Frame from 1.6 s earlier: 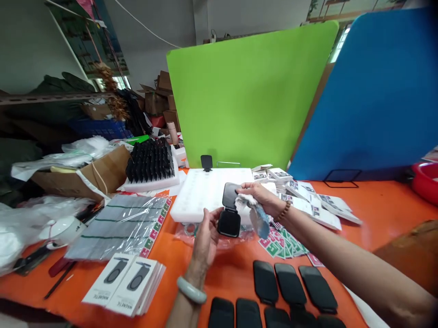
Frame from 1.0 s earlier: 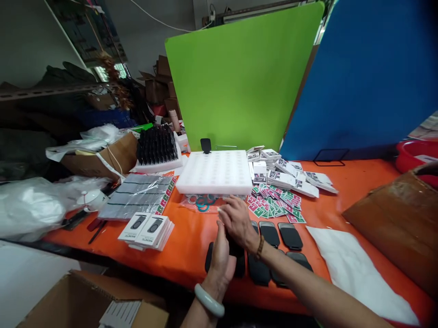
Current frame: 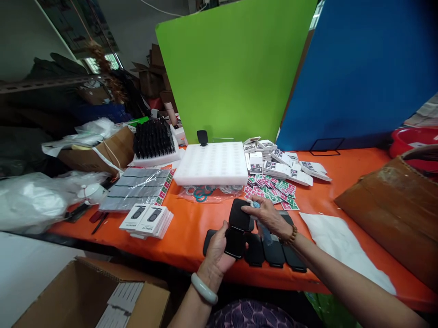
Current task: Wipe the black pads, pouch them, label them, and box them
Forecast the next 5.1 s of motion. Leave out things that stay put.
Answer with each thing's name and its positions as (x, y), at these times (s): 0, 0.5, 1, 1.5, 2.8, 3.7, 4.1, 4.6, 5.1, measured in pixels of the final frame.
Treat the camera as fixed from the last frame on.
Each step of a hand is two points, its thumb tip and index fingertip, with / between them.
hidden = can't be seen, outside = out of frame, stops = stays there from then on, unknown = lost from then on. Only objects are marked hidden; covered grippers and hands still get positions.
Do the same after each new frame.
black folding pad: (237, 228) (231, 230) (219, 238) (228, 216) hidden (229, 216) stops
black folding pad: (203, 137) (203, 137) (203, 137) (203, 137) (199, 137) (217, 186) (226, 202) (239, 226) (225, 237)
blue and white wiping cloth: (263, 226) (249, 208) (220, 230) (254, 224) (213, 148) (234, 179) hidden hidden hidden
left hand: (228, 220)/(237, 224) (221, 218)/(234, 222) (208, 219)/(214, 223) (209, 199)/(207, 200) (217, 163)/(209, 158) (212, 180)/(223, 180) (221, 204)/(233, 198) (228, 213)/(242, 218) (219, 224)/(223, 224)
right hand: (242, 208)/(248, 208) (236, 209)/(240, 211) (229, 244)/(218, 242) (231, 212)/(230, 210) (201, 137)/(203, 135) (225, 164)/(229, 165) (221, 200)/(213, 193) (239, 186)/(241, 195) (230, 225)/(228, 227)

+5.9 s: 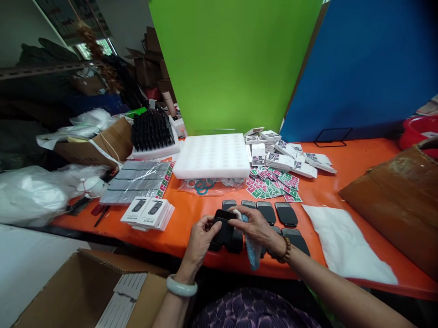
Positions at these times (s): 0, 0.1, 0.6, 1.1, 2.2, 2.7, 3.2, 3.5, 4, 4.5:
black folding pad: (223, 228) (217, 216) (214, 209) (221, 206) stops
blue and white wiping cloth: (252, 246) (255, 230) (320, 254) (310, 252) (312, 265) (428, 326) (398, 245) stops
empty white foam tray: (213, 156) (213, 156) (213, 156) (213, 156) (213, 156) (213, 156) (213, 156) (213, 156) (213, 156) (220, 151)
left hand: (222, 222)/(220, 221) (217, 215)/(215, 214) (214, 209)/(210, 202) (225, 210)/(215, 200) (228, 241)/(222, 222) (204, 216)/(197, 210) (201, 215)/(198, 212) (201, 215)/(198, 212) (200, 218)/(199, 214) (201, 220)/(199, 217)
right hand: (231, 218)/(228, 214) (242, 210)/(240, 205) (316, 225)/(316, 226) (294, 218)/(294, 210) (303, 253)/(298, 238) (406, 267)/(399, 276) (414, 250)/(398, 233) (395, 253)/(379, 246) (341, 212)/(334, 214) unknown

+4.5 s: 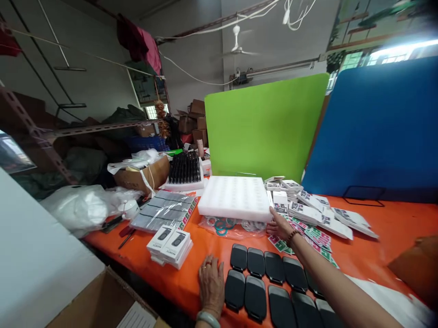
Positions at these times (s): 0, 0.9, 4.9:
empty white foam tray: (246, 191) (265, 185) hidden

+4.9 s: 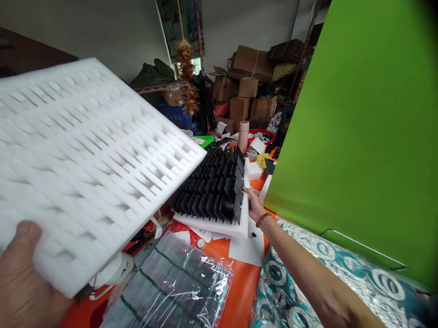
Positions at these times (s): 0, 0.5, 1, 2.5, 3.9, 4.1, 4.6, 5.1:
foam tray full of black pads: (212, 190) (211, 201) (214, 223) (215, 219) outside outside (381, 320) outside
right hand: (243, 189)/(243, 191) (249, 202)/(249, 204) (252, 230)/(250, 224) (264, 200)/(253, 204) (357, 232)/(337, 238) (365, 237)/(348, 242) (332, 228)/(327, 247) outside

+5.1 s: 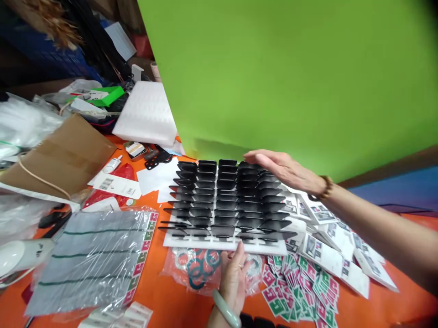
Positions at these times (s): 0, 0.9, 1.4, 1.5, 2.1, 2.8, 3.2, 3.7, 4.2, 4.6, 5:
foam tray full of black pads: (227, 205) (227, 219) stops
left hand: (240, 242)/(237, 242) outside/(202, 314) outside/(203, 311) outside/(202, 315) outside outside outside outside outside outside outside
right hand: (255, 156)/(243, 160) outside/(322, 318) unknown

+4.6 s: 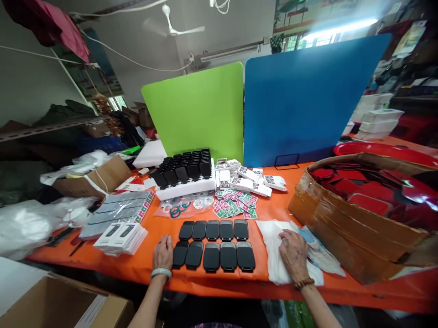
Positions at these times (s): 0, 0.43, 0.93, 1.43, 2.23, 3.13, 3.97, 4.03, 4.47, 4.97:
black folding pad: (180, 254) (180, 254) (180, 254) (180, 254) (180, 254) (176, 258) (183, 258) (184, 259) (179, 258) (181, 265)
translucent white pouch: hidden (288, 234) (205, 247) (196, 271) (177, 324) (160, 287) (178, 274) (175, 274) (178, 256) (179, 255)
left hand: (170, 239)/(171, 237) (167, 234)/(168, 235) (200, 244)/(208, 239) (192, 250)/(196, 261) (172, 286)/(170, 295) (159, 285)/(159, 290) (176, 276)/(171, 282) (176, 272)/(171, 277) (171, 257)/(166, 264) (172, 262)/(170, 256)
right hand: (283, 243)/(278, 238) (295, 242)/(296, 244) (211, 249)/(207, 250) (199, 251)/(201, 251) (189, 276)/(195, 290) (179, 254)/(180, 247) (183, 259)/(188, 253) (181, 261)/(187, 255) (176, 264)/(181, 241) (181, 239)/(188, 251)

